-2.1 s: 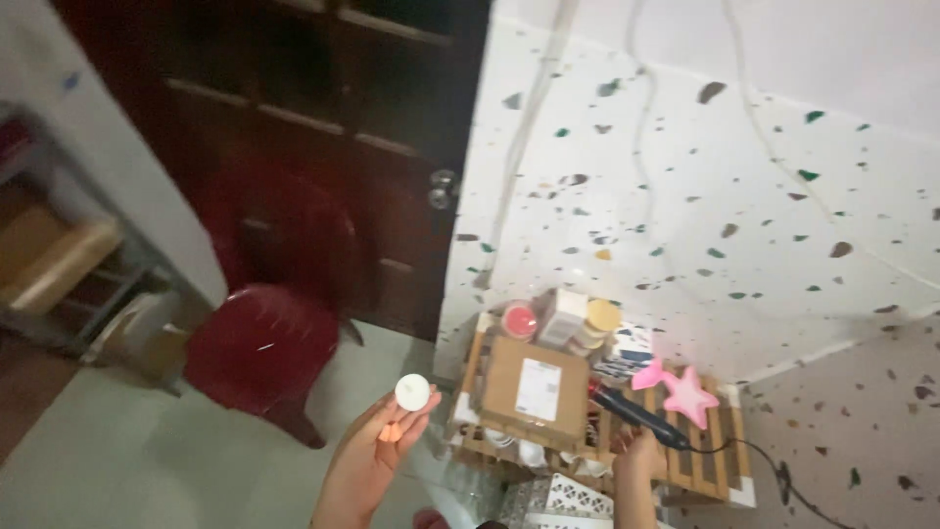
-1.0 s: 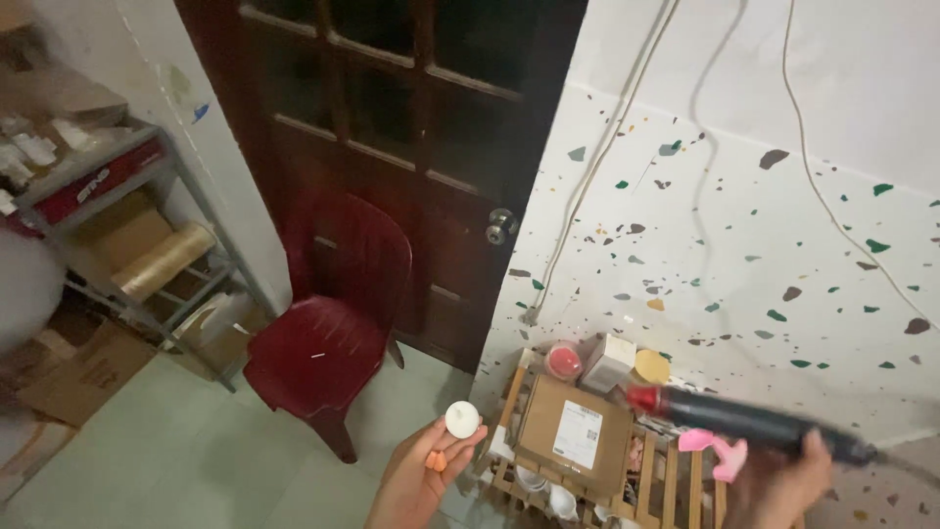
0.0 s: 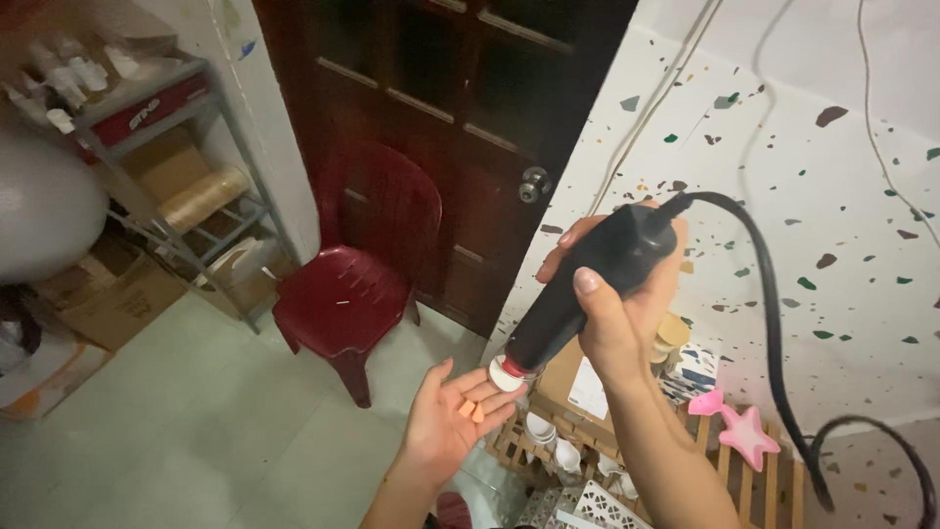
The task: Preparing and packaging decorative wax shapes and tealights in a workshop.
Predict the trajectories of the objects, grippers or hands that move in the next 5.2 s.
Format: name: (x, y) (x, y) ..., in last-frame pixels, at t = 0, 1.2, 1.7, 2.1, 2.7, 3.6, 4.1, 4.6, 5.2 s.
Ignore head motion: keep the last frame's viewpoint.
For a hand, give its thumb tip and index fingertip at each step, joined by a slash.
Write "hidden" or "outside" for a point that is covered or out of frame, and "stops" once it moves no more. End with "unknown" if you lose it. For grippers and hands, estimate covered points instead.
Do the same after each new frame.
black heat gun with red nozzle: (590, 288) (565, 264) (569, 258) (562, 259) (557, 257) (552, 260) (554, 264) stops
right hand: (580, 274)/(633, 213) (544, 253)/(594, 198) (547, 246)/(596, 191) (535, 244)/(585, 190) (533, 243)/(578, 190) (524, 246)/(571, 194) (523, 250)/(569, 195) (522, 250)/(567, 192) (520, 253)/(558, 193)

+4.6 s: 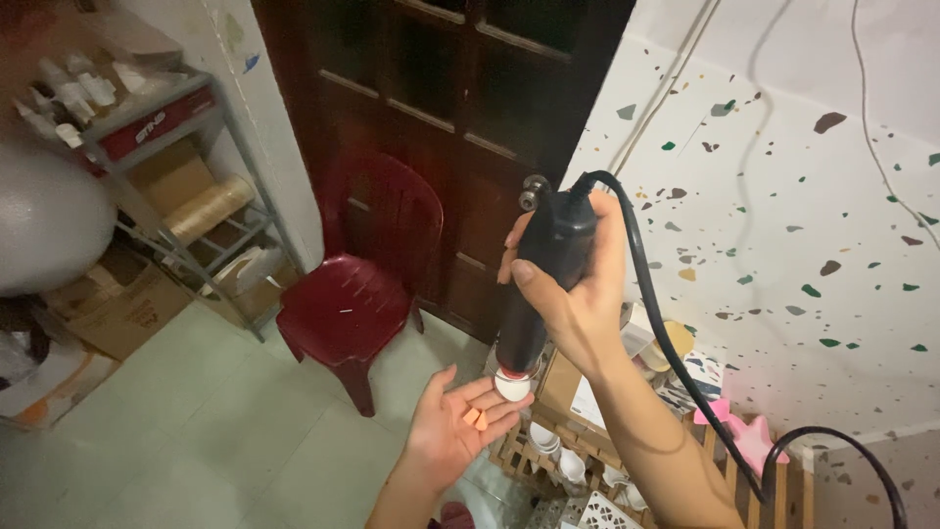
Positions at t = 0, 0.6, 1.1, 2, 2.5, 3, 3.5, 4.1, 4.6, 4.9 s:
black heat gun with red nozzle: (545, 281) (542, 282) (543, 279) (795, 364) (697, 452) (702, 435) (693, 444) stops
white tealight candle: (513, 385) (511, 387) (511, 385) (527, 384) (566, 380) (565, 361) (553, 358) (531, 350) (522, 362) (525, 373)
small orange wax shape: (482, 422) (480, 424) (480, 422) (497, 424) (536, 418) (542, 404) (532, 403) (543, 387) (552, 375) (539, 363)
small orange wax shape: (470, 417) (470, 418) (470, 416) (487, 416) (526, 408) (529, 396) (519, 396) (506, 393) (493, 403) (494, 414)
left hand: (450, 367)/(511, 381) (451, 369)/(512, 379) (450, 366)/(510, 376) (469, 369)/(526, 383) (510, 358)/(568, 379) (500, 352)/(567, 357) (486, 352)/(553, 356) (468, 357)/(533, 347) (466, 368)/(518, 362) (477, 377)/(522, 373)
right hand: (515, 263)/(559, 205) (513, 265)/(550, 205) (513, 264)/(548, 201) (849, 384)/(898, 386) (735, 475)/(709, 480) (717, 462)/(714, 462) (716, 466)/(727, 459) (519, 407)/(522, 392) (559, 380)/(570, 360) (545, 372)/(554, 337)

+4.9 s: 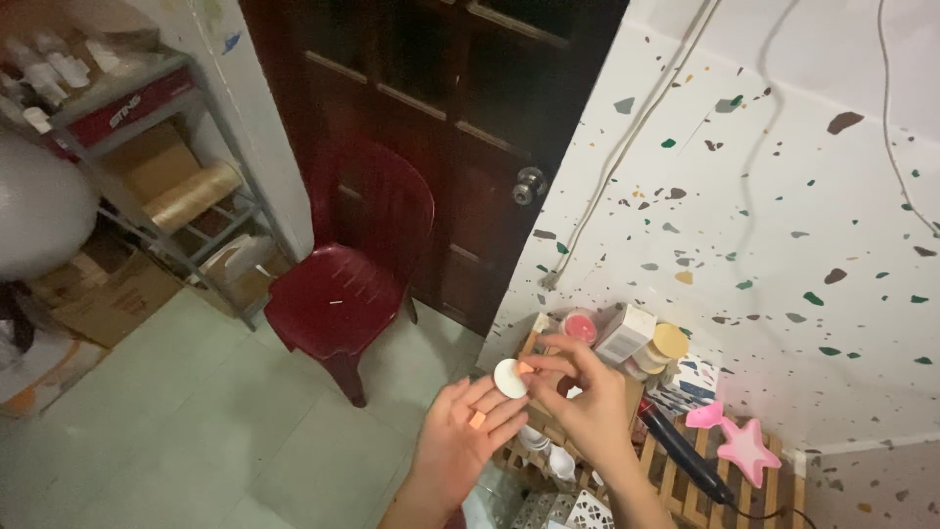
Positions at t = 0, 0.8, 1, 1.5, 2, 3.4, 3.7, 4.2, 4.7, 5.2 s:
white tealight candle: (511, 378) (510, 384) (509, 385) (505, 380) (492, 362) (497, 385) stops
small orange wax shape: (524, 369) hidden hidden hidden (494, 353) (501, 376) stops
small orange wax shape: (477, 420) (478, 426) (478, 426) (473, 420) (466, 412) (518, 393) (509, 393) (503, 394) stops
left hand: (460, 382)/(508, 377) (480, 389)/(511, 382) (485, 390)/(511, 381) (458, 379)/(504, 376) (426, 374)/(491, 357) (477, 388)/(498, 383) (478, 391)/(496, 387) (477, 392)/(499, 387) (479, 392)/(501, 388) (472, 379)/(499, 386)
right hand: (530, 378)/(541, 342) (517, 370)/(511, 363) (515, 370)/(508, 367) (516, 371)/(512, 354) (467, 427)/(466, 402) (523, 410)/(539, 369) (519, 403)/(538, 359) (510, 402)/(534, 353) (513, 403)/(540, 362) (528, 390)/(518, 370)

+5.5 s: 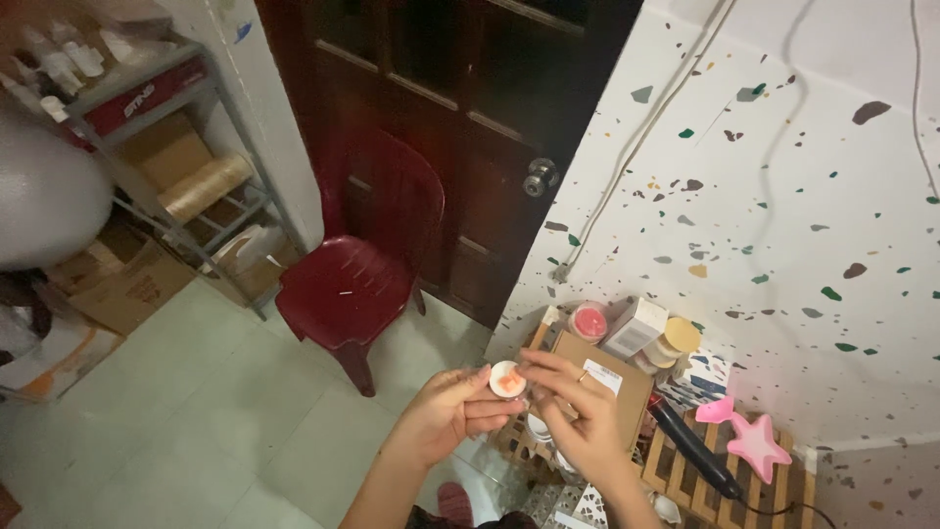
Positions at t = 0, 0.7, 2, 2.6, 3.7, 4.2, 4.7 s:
white tealight candle: (507, 379) (502, 370) (474, 364) (358, 380) outside outside outside
small orange wax shape: (511, 373) (507, 363) hidden (349, 380) outside outside outside
small orange wax shape: (508, 384) (505, 374) hidden (352, 394) outside outside outside
left hand: (482, 367)/(508, 378) (479, 368)/(501, 369) (452, 369)/(474, 361) (323, 409)/(351, 384) outside outside outside
right hand: (540, 392)/(525, 374) (526, 390)/(520, 373) (508, 375)/(477, 372) (361, 413)/(350, 323) outside outside outside

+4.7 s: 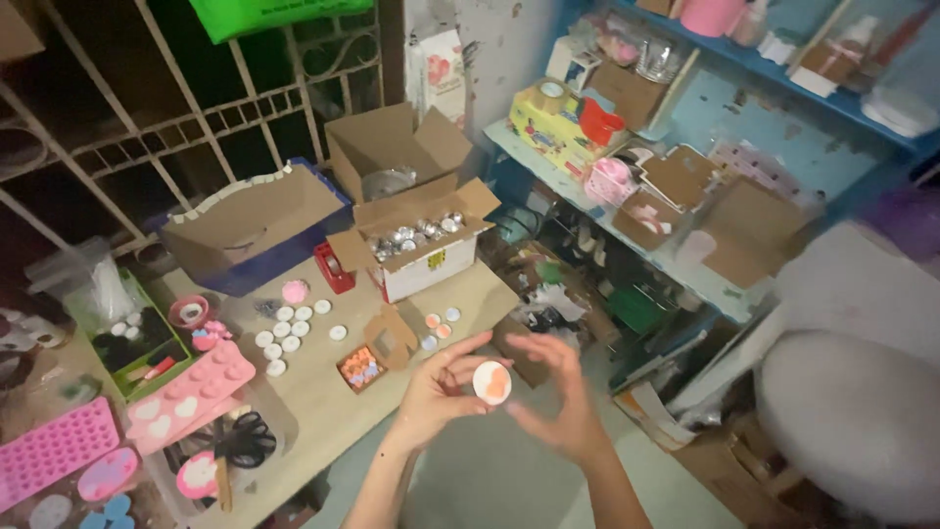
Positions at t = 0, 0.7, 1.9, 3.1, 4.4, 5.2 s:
white tealight candle: (492, 382) (428, 271) (460, 301) stops
small orange wax shape: (498, 375) (436, 270) hidden hidden hidden hidden
small orange wax shape: (496, 388) (431, 279) hidden hidden hidden hidden
white tealight candle: (322, 307) (322, 307) (322, 307) (302, 275) (300, 431) hidden
small cardboard box of wax shapes: (361, 367) (361, 367) (361, 367) (361, 367) (336, 364) (328, 264)
left hand: (488, 406)/(489, 339) (387, 260)/(412, 249) (277, 453)/(300, 451) (264, 289)/(292, 279) (280, 410)/(291, 409) (317, 292)/(332, 300)
right hand: (508, 406)/(535, 336) (422, 293)/(451, 226) (364, 322)/(357, 317) (295, 279)/(301, 217) (385, 314)/(374, 316) (384, 175)/(394, 158)

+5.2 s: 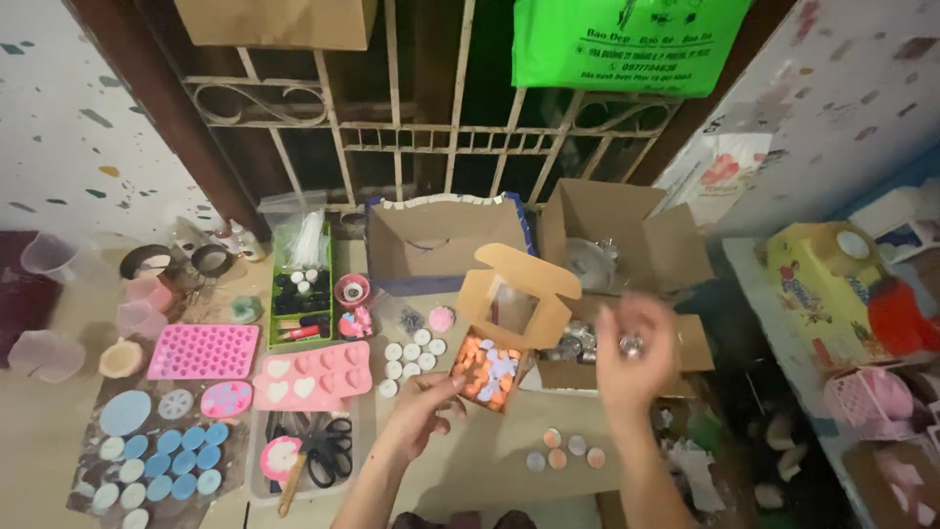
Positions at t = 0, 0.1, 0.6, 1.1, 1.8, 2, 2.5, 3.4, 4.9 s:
small cardboard box of wax shapes: (488, 369) (492, 362) (508, 363) (504, 366) (502, 364) (505, 362) (510, 368) (508, 369) (465, 433)
left hand: (461, 380)/(469, 389) (465, 377)/(475, 386) (489, 387)/(499, 393) (473, 382)/(483, 393) (471, 389)/(485, 393) (482, 385)/(493, 391) (487, 389)/(500, 394) (486, 390)/(496, 397) (483, 456)/(503, 477)
right hand: (605, 313)/(629, 301) (567, 348)/(573, 339) (496, 365)/(491, 346) (539, 341)/(529, 334) (521, 351)/(513, 347) (508, 383)/(500, 372) (504, 384)/(512, 373) (492, 388)/(489, 370) (571, 498)/(567, 499)

